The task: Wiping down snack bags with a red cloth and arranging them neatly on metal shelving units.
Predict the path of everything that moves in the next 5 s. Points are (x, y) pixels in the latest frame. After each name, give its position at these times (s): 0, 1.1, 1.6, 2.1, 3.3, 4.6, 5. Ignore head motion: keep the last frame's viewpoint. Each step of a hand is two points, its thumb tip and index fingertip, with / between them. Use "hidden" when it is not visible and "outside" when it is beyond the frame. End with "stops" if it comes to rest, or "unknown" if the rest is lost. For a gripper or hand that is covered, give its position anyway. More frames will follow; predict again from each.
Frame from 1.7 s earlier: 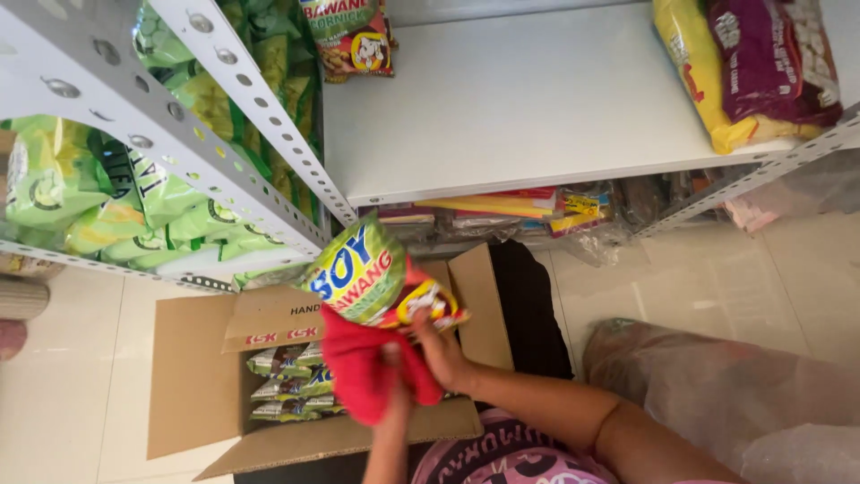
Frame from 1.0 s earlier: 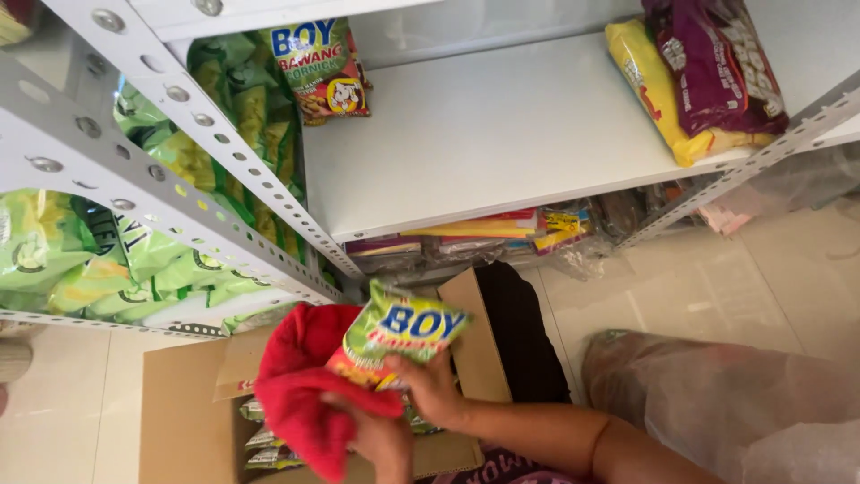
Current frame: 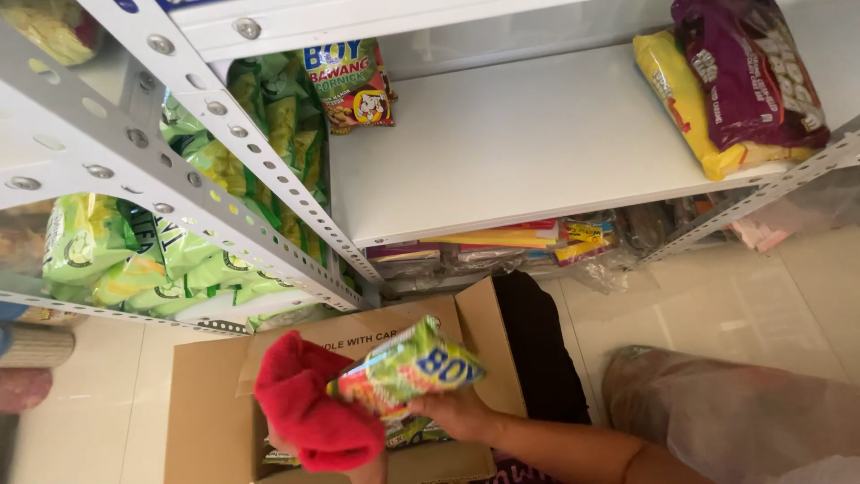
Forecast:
red cloth: (312, 403) (399, 365) (400, 365) (401, 366) (303, 435) (304, 319) (244, 360)
green Boy Bawang snack bag: (406, 370) (421, 194) (334, 98) (333, 114) (268, 147) stops
green Boy Bawang snack bag: hidden hidden hidden hidden (381, 322) (391, 343) (388, 337)
left hand: (338, 390)/(291, 391) (420, 378)/(384, 344) unknown
right hand: (409, 411)/(401, 378) (438, 211)/(439, 188) (373, 135)/(374, 100) (378, 150)/(387, 113) (395, 309)/(382, 301) (378, 357)/(372, 326) (388, 361)/(377, 338)

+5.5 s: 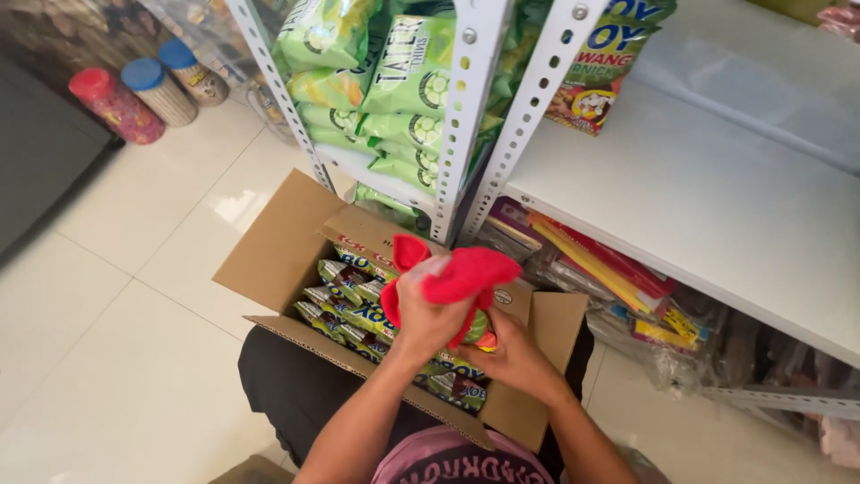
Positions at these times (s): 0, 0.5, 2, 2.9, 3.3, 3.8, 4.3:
red cloth: (454, 280) (489, 293) (449, 282) (419, 257) (481, 294) (432, 290) (422, 294)
green Boy Bawang snack bag: (478, 329) (515, 238) (508, 239) (476, 310) (553, 251) (492, 304) (519, 269)
left hand: (477, 286)/(467, 270) (495, 348)/(521, 303) (480, 311)/(459, 258) (436, 265)/(433, 244) (492, 333)/(482, 276) (454, 287)/(456, 276) (456, 294)/(447, 278)
right hand: (453, 353)/(461, 314) (533, 270)/(503, 261) (554, 262)/(556, 230) (454, 340)/(458, 303) (526, 274)/(535, 255) (479, 322)/(491, 279) (535, 267)/(517, 252)

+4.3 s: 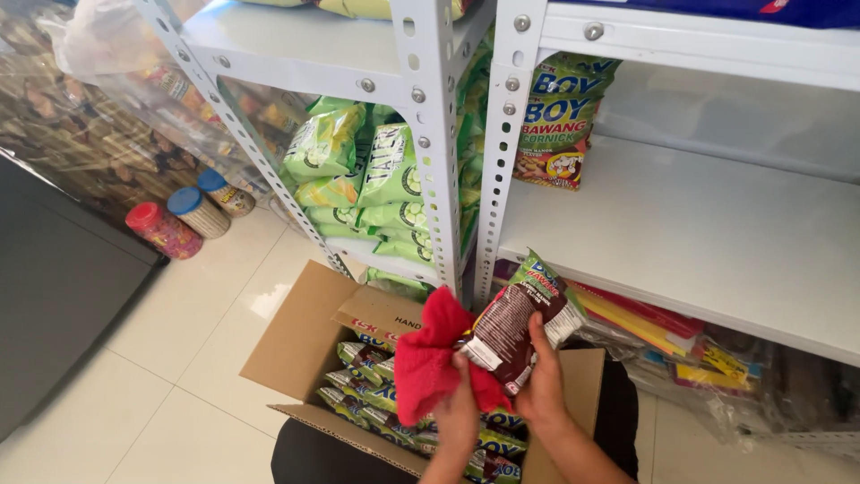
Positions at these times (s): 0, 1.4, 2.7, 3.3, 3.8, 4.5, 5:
red cloth: (433, 360) (467, 366) (416, 369) (399, 383) (400, 384) (348, 428) (347, 427)
green Boy Bawang snack bag: (521, 323) (492, 308) (515, 368) (597, 188) (558, 168) (536, 182) (536, 182)
left hand: (464, 356)/(456, 340) (502, 370)/(459, 332) (432, 360)/(441, 347) (400, 364)/(396, 355) (407, 368)/(401, 359) (349, 409)/(345, 406) (332, 411)/(335, 405)
right hand: (535, 319)/(517, 306) (542, 367)/(516, 323) (503, 395)/(505, 371) (583, 212)/(596, 192) (548, 207)/(573, 176) (504, 382)/(502, 367) (520, 403)/(523, 367)

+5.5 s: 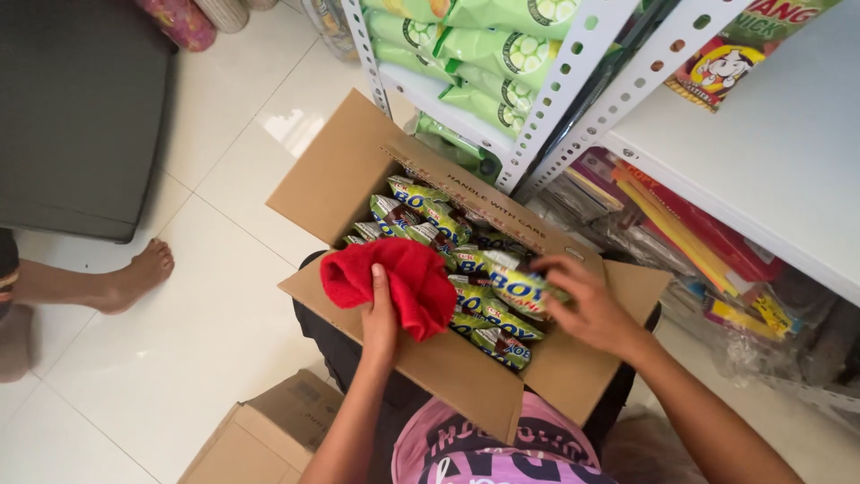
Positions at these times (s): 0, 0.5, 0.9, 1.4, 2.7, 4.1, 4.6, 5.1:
red cloth: (390, 282) (494, 216) (472, 272) (490, 286) (388, 238) (515, 283) (425, 254) (545, 281)
green Boy Bawang snack bag: (517, 286) (562, 268) (530, 255) (574, 244) (537, 243) (567, 225) (533, 271) (615, 193)
left hand: (379, 273)/(389, 270) (524, 263)/(512, 210) (523, 308)/(516, 276) (530, 295)/(498, 232) (413, 231)/(417, 223) (522, 292)/(508, 223) (447, 231)/(476, 222) (556, 327)/(589, 284)
right hand: (544, 297)/(539, 288) (552, 266)/(535, 254) (581, 264)/(554, 260) (668, 193)/(630, 200) (522, 278)/(533, 240) (550, 243)/(555, 216) (530, 296)/(523, 253) (632, 241)/(549, 220)

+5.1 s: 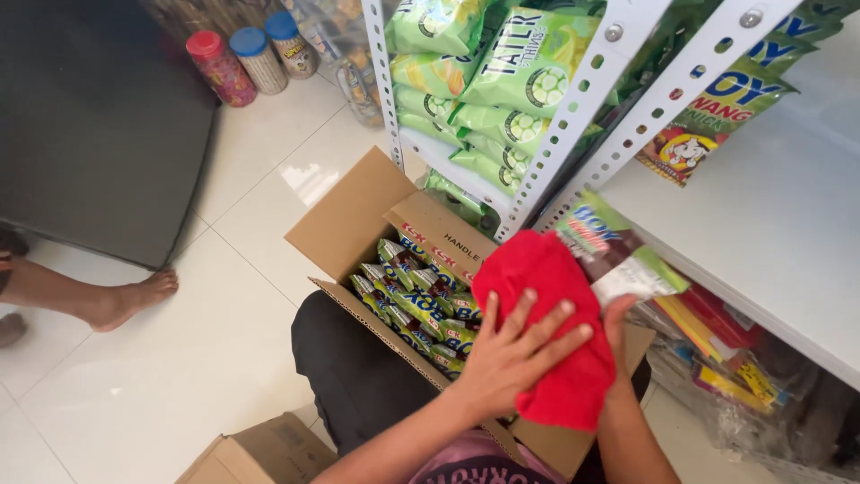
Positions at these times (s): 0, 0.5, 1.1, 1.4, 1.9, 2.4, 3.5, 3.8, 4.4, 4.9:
red cloth: (544, 323) (494, 288) (533, 308) (493, 311) (520, 303) (484, 294) (468, 315) (487, 309) (453, 311) (440, 311)
green Boy Bawang snack bag: (611, 255) (519, 353) (586, 281) (567, 325) (610, 291) (564, 264) (578, 333) (565, 296) (712, 169) (692, 160)
left hand: (552, 369)/(583, 327) (500, 278)/(491, 251) (561, 329)/(554, 280) (507, 296)/(502, 259) (563, 337)/(518, 284) (506, 288)/(489, 270) (502, 343)/(502, 323) (535, 329)/(515, 292) (473, 306)/(454, 284) (457, 305)/(439, 282)
right hand: (625, 300)/(552, 274) (492, 377)/(490, 326) (561, 325)/(548, 295) (554, 333)/(554, 296) (619, 313)/(588, 279) (624, 278)/(579, 252) (577, 353)/(586, 277) (540, 334)/(565, 300) (678, 185)/(716, 170) (656, 195)/(703, 168)

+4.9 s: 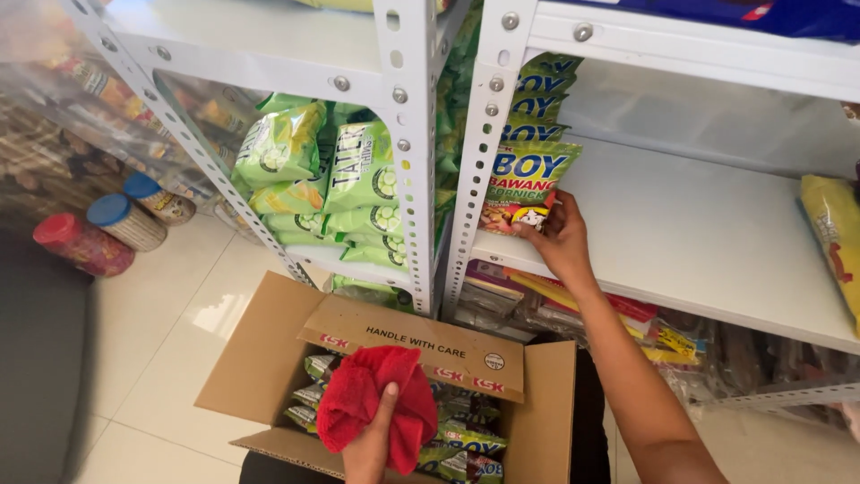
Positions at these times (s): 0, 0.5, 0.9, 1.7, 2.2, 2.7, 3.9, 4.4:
red cloth: (379, 401) (361, 410) (308, 432) (313, 430) (431, 370) (383, 307) (437, 337) (431, 312)
green Boy Bawang snack bag: hidden hidden hidden (432, 368) (487, 307) (444, 361) (491, 333) (506, 313)
left hand: (393, 389)/(369, 371) (373, 398)/(354, 387) (316, 440)/(281, 405) (316, 432)/(289, 398) (444, 359)/(426, 330) (378, 307)/(363, 281) (464, 344)/(425, 300) (454, 324)/(441, 285)
right hand: (515, 225)/(540, 192) (525, 237)/(567, 210) (486, 431)/(479, 388) (466, 372)/(460, 357) (478, 323)/(474, 302) (452, 392)/(449, 345) (498, 345)/(495, 324) (496, 341)/(493, 313)

